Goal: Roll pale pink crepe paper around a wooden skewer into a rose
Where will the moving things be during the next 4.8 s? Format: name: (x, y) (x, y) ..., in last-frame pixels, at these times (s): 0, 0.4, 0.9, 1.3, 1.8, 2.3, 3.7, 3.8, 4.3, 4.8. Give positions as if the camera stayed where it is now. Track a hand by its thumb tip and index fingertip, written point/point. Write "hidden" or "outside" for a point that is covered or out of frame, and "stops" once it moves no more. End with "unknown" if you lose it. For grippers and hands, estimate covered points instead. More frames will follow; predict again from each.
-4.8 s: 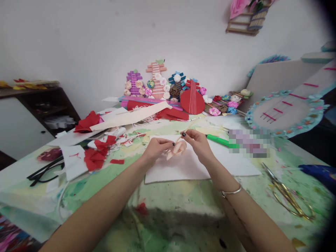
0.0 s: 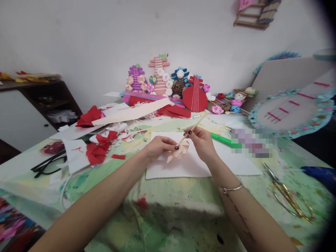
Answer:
pale pink crepe paper rose: (178, 151) (179, 151) (182, 157) (179, 152) (179, 154) (179, 151) (179, 146) (179, 145) (185, 137) (181, 135)
wooden skewer: (191, 130) (192, 131) (193, 142) (188, 140) (192, 140) (193, 139) (191, 138) (191, 138) (194, 135) (195, 134)
left hand: (179, 149)/(177, 146) (180, 148)/(179, 147) (182, 154)/(183, 152) (179, 150)/(179, 146) (179, 150)/(179, 147) (179, 150)/(179, 146) (181, 143)/(180, 140) (180, 137)/(181, 136) (177, 131)/(177, 127) (174, 128)/(171, 127)
right hand: (189, 131)/(186, 131) (188, 131)/(187, 136) (193, 139)/(190, 141) (192, 140)/(191, 141) (191, 140)/(187, 141) (191, 140)/(188, 140) (193, 137)/(191, 137) (195, 136)/(192, 136) (199, 136)/(199, 134) (204, 136)/(204, 137)

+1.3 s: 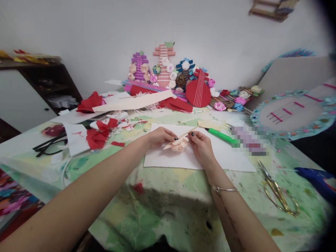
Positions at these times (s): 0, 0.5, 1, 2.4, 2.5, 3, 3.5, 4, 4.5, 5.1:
pale pink crepe paper rose: (178, 144) (178, 145) (177, 143) (179, 138) (179, 137) (185, 130) (181, 127) (183, 134) (184, 140) (180, 143)
wooden skewer: (187, 133) (192, 133) (192, 133) (190, 132) (190, 132) (194, 129) (195, 128) (206, 126) (189, 124) (185, 130)
left hand: (177, 142)/(178, 139) (178, 142)/(178, 139) (178, 142)/(178, 138) (180, 135)/(180, 132) (180, 130)/(181, 129) (178, 123)/(178, 120) (174, 120)/(172, 119) (178, 124)/(176, 124) (182, 131)/(181, 130) (184, 133)/(183, 131)
right hand: (192, 134)/(190, 134) (190, 133)/(187, 134) (191, 133)/(187, 133) (193, 130)/(191, 130) (195, 129)/(192, 130) (199, 131)/(199, 129) (204, 130)/(203, 131) (217, 128)/(216, 121) (186, 129)/(182, 127) (183, 136)/(183, 137)

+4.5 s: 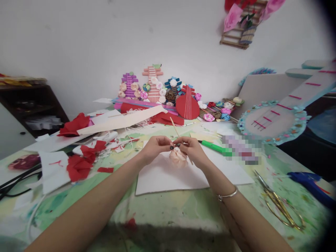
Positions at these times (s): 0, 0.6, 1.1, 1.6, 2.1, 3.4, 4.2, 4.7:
pale pink crepe paper rose: (178, 157) (175, 161) (173, 162) (177, 155) (175, 158) (178, 159) stops
wooden skewer: (181, 140) (178, 146) (178, 145) (179, 141) (179, 138) (175, 143) stops
left hand: (175, 148)/(174, 146) (177, 150)/(176, 148) (175, 149)/(175, 149) (176, 148)/(176, 142) (178, 151)/(177, 146) (178, 155)/(175, 153) (176, 159)/(177, 155) (175, 158)/(176, 154)
right hand: (179, 145)/(174, 143) (177, 154)/(176, 154) (176, 153)/(177, 152) (180, 151)/(181, 151) (178, 150)/(180, 150) (177, 154)/(180, 154) (179, 158)/(181, 156) (179, 158)/(181, 156)

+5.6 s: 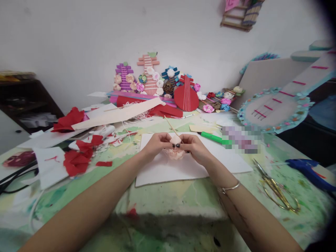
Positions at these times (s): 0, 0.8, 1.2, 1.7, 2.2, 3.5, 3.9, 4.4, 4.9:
wooden skewer: (175, 134) (179, 133) (180, 133) (180, 133) (179, 133) (182, 132) (183, 132) (186, 128) (181, 136)
right hand: (178, 148)/(178, 145) (176, 143)/(178, 144) (177, 143)/(179, 143) (177, 143)/(179, 143) (177, 143)/(178, 143) (178, 139)/(180, 141) (180, 140)/(180, 139) (180, 138)/(180, 138) (176, 142)/(180, 143)

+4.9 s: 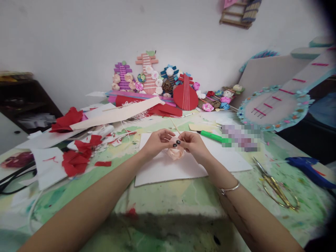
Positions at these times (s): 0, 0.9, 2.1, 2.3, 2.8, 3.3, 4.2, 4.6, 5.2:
pale pink crepe paper rose: (176, 150) (172, 152) (172, 153) (173, 152) (173, 151) (173, 152) (174, 149) (174, 147) (174, 143)
wooden skewer: (181, 135) (180, 134) (182, 139) (181, 140) (182, 138) (183, 140) (187, 140) stops
right hand: (176, 141)/(180, 143) (188, 138)/(181, 132) (187, 139)/(181, 141) (183, 140)/(182, 142) (183, 139)/(182, 141) (177, 140)/(184, 145) (178, 141)/(185, 142) stops

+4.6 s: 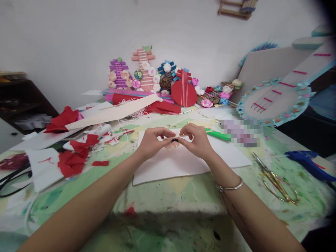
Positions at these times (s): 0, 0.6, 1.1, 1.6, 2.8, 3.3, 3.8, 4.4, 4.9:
left hand: (176, 139)/(175, 136) (175, 140)/(176, 134) (172, 142)/(175, 141) (170, 140)/(173, 140) (175, 143)/(175, 142) (174, 141)/(173, 143) (174, 142)/(175, 142) (175, 141)/(178, 140) (175, 141)/(178, 141)

